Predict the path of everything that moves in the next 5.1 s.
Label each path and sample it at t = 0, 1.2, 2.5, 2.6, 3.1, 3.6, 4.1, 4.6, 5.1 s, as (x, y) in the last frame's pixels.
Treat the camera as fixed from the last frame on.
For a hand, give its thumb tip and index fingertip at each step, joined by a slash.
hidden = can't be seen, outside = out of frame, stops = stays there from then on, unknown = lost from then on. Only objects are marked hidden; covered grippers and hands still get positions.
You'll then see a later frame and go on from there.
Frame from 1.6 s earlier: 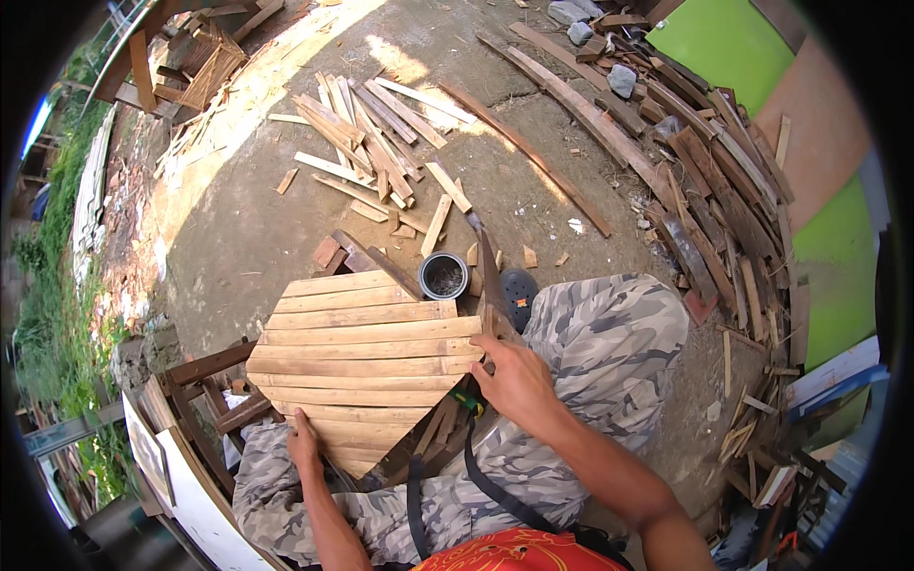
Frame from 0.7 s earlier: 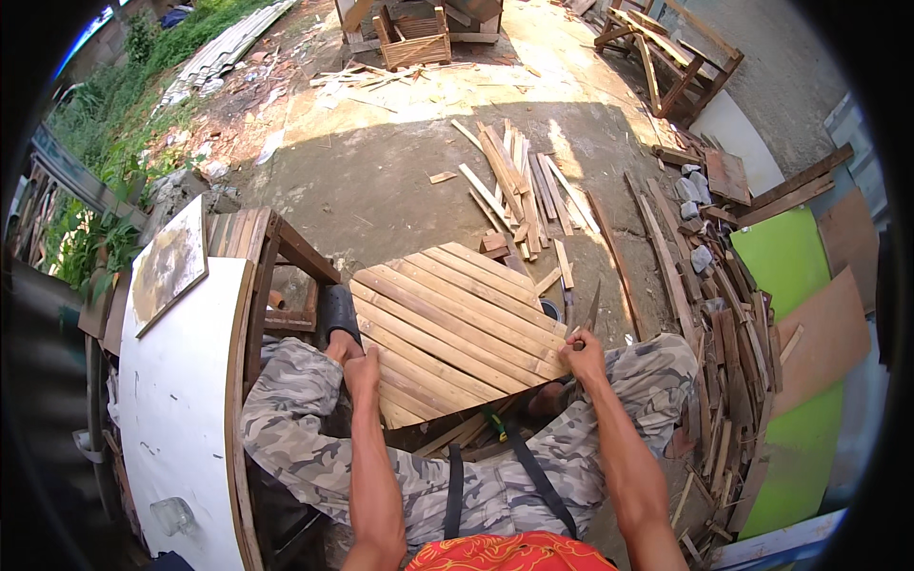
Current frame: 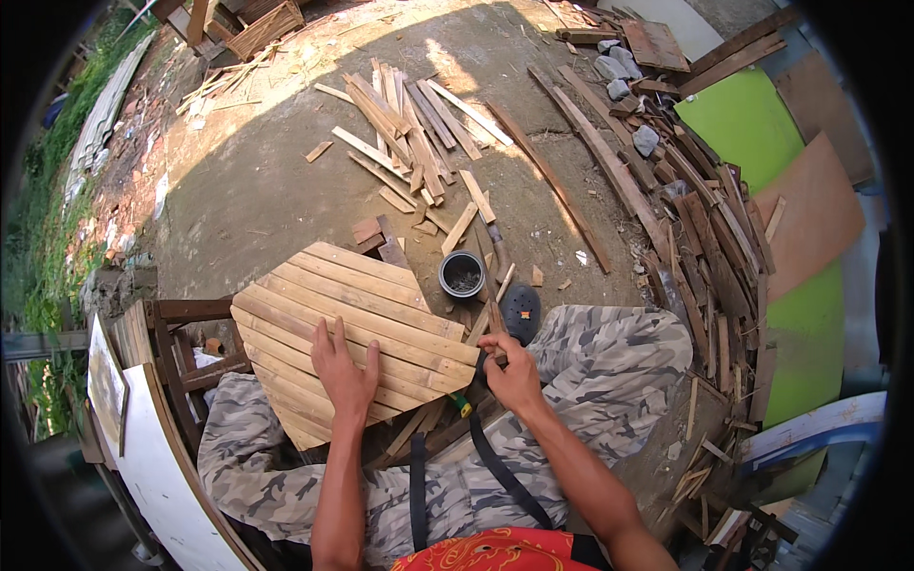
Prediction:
hand saw with wooden handle: (494, 314) (506, 326) (448, 356) (444, 348) (438, 340) (432, 328) (430, 321) stops
left hand: (374, 346)/(338, 319) (489, 395)/(473, 344) (414, 318)/(392, 280) stops
right hand: (491, 359)/(485, 342) (499, 361)/(504, 324) (462, 432)/(474, 384) (455, 428)/(466, 381) (444, 409)/(460, 359) (442, 401)/(456, 350) (440, 399)/(451, 349) (442, 396)/(454, 344) (439, 383)/(452, 339)

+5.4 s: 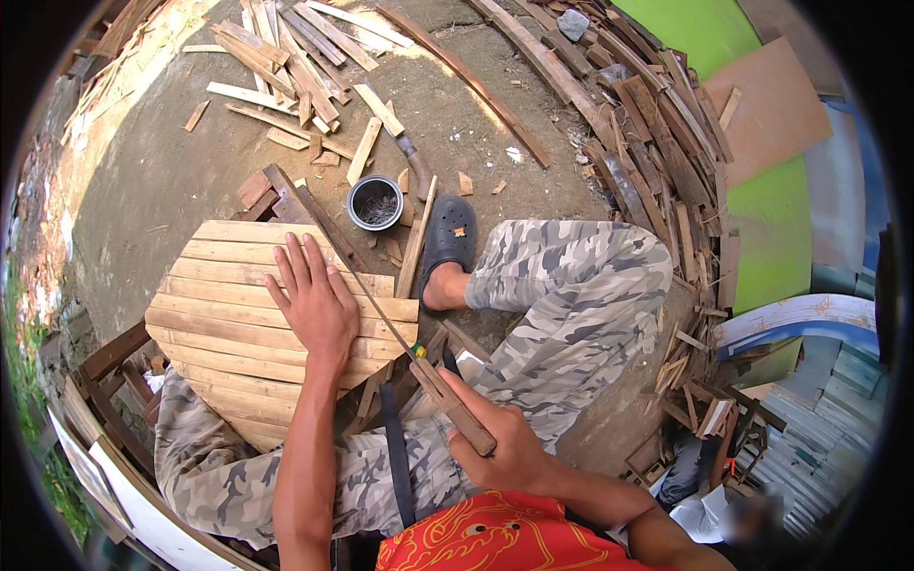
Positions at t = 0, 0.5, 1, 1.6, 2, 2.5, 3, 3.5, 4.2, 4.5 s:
hand saw with wooden handle: (400, 340) (393, 340) (386, 331) (347, 272) (411, 346) (418, 352) (418, 359) (432, 363) (429, 372) (427, 361)
right hand: (455, 437)/(446, 365) (458, 439)/(442, 368) (441, 433)/(430, 350) (367, 339)/(368, 274) (479, 441)/(455, 369) (477, 444)/(460, 375) (479, 450)/(457, 382) (501, 468)/(480, 396) (480, 481)/(477, 396) (489, 465)/(481, 392)

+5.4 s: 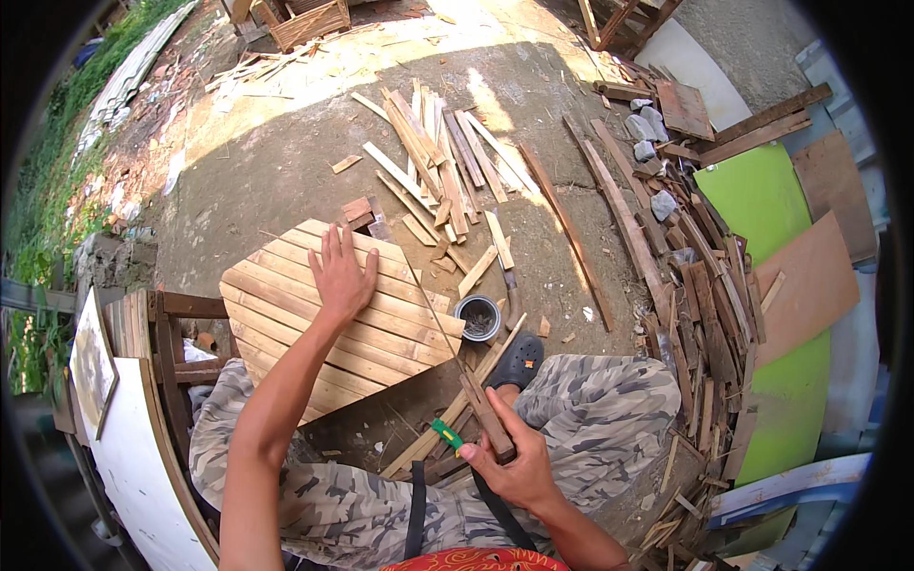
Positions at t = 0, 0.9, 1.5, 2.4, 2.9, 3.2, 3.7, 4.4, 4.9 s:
hand saw with wooden handle: (457, 357) (448, 355) (435, 333) (424, 291) (427, 295) (467, 383) (465, 373) (440, 329) (456, 355)
left hand: (373, 253)/(343, 227) (406, 291)/(374, 264) (402, 292)/(370, 264) (402, 288)/(378, 263) (405, 290)/(384, 265) (406, 293)/(387, 266) (406, 291)/(389, 267) (399, 290)/(385, 265) (396, 286)/(385, 263)
right hand: (463, 443)/(487, 389) (460, 448)/(473, 404) (457, 423)/(456, 373) (441, 332)/(439, 295) (454, 350)/(454, 313) (492, 457)/(491, 411) (492, 446)/(492, 397) (463, 387)/(461, 341) (484, 419)/(482, 373)

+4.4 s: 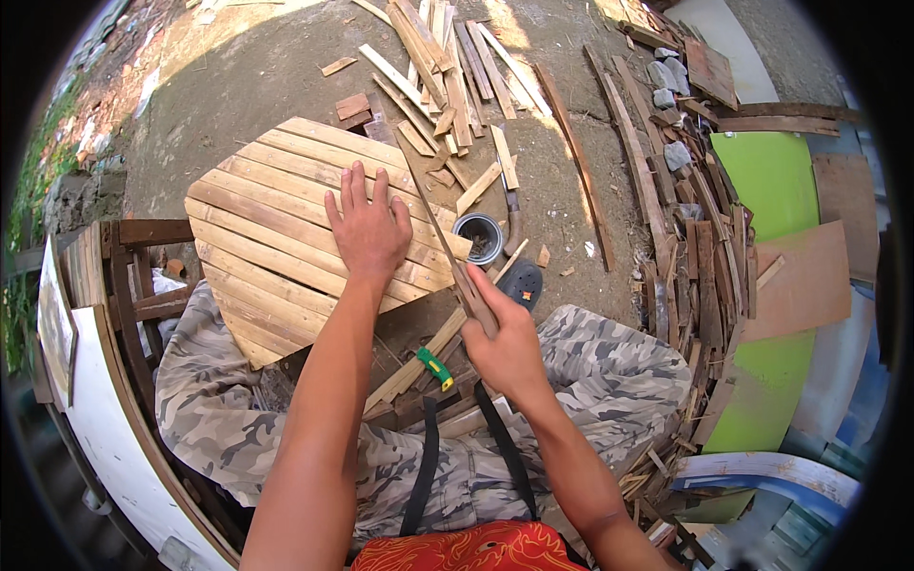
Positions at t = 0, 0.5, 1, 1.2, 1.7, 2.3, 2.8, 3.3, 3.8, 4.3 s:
hand saw with wooden handle: (447, 250) (466, 284) (471, 275) (475, 269) (426, 198) (423, 177) (433, 193) (440, 228) (457, 263) (483, 311)
right hand: (472, 323)/(471, 267) (496, 364)/(495, 307) (499, 368)/(514, 294) (489, 366)/(535, 277) (411, 230)/(443, 259) (416, 212)/(428, 235) (434, 234)/(443, 252) (442, 278)/(453, 293) (464, 328)/(468, 334) (501, 403)/(505, 405)

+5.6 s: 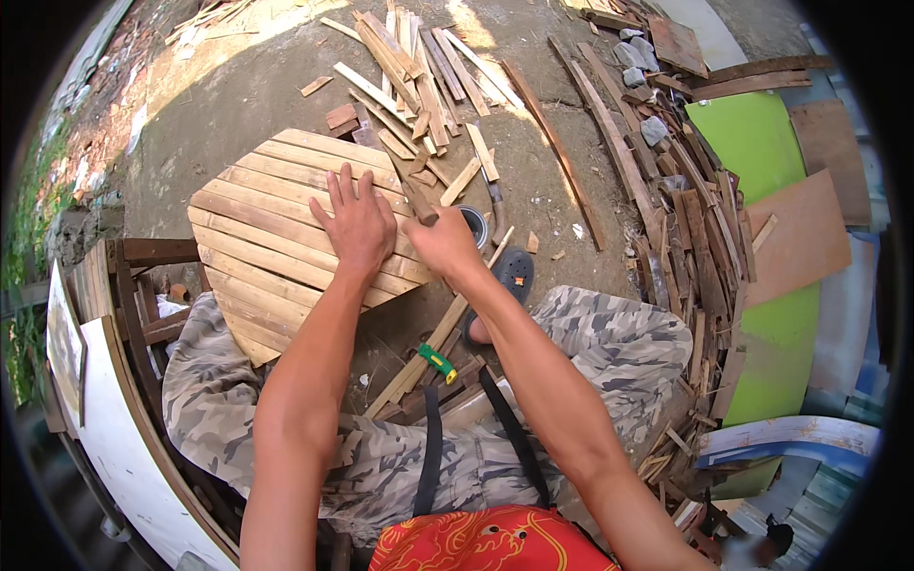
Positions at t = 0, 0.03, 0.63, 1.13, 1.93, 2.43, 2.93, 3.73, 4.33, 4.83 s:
hand saw with wooden handle: (410, 186) (419, 212) (451, 259) (436, 242) (428, 224) (440, 255) (459, 285) (419, 204) (438, 249) (437, 243)
right hand: (403, 219)/(414, 231) (422, 253)/(432, 264) (460, 316)/(469, 329) (446, 303)/(454, 311) (444, 284)/(452, 295) (452, 318)/(463, 331) (467, 348)/(480, 363) (424, 248)/(435, 266) (442, 300)/(454, 315) (443, 304)/(452, 316)

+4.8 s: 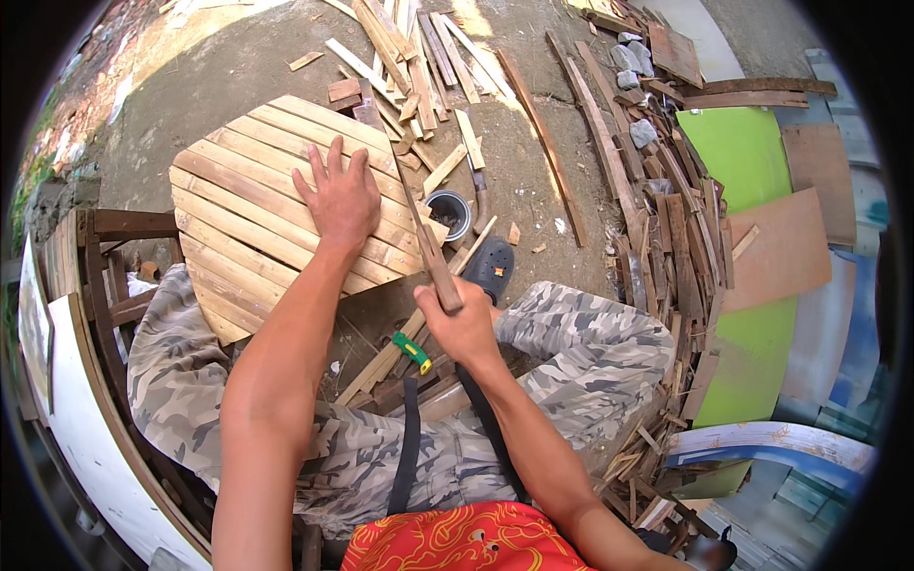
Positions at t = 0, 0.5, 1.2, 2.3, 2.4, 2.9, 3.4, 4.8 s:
slatted bamboo panel: (294, 213) (294, 212) (298, 212) (320, 212) (319, 213) (312, 210) (308, 213) (304, 216)
hand saw with wooden handle: (423, 233) (402, 161) (438, 288) (390, 256) (390, 256) (415, 240) (440, 264) (425, 205)
left hand: (367, 169)/(362, 152) (356, 170)/(352, 154) (354, 173)/(351, 158) (344, 192)/(346, 179) (342, 191)/(343, 179) (375, 184)/(358, 169) (387, 151)/(373, 116) (379, 138)/(374, 110)
right hand: (426, 297)/(435, 310) (391, 229)/(399, 238) (446, 381)/(444, 371) (376, 354)/(395, 365) (376, 353)/(393, 363) (391, 333)/(411, 332) (444, 328)/(464, 271) (427, 254)/(436, 216)

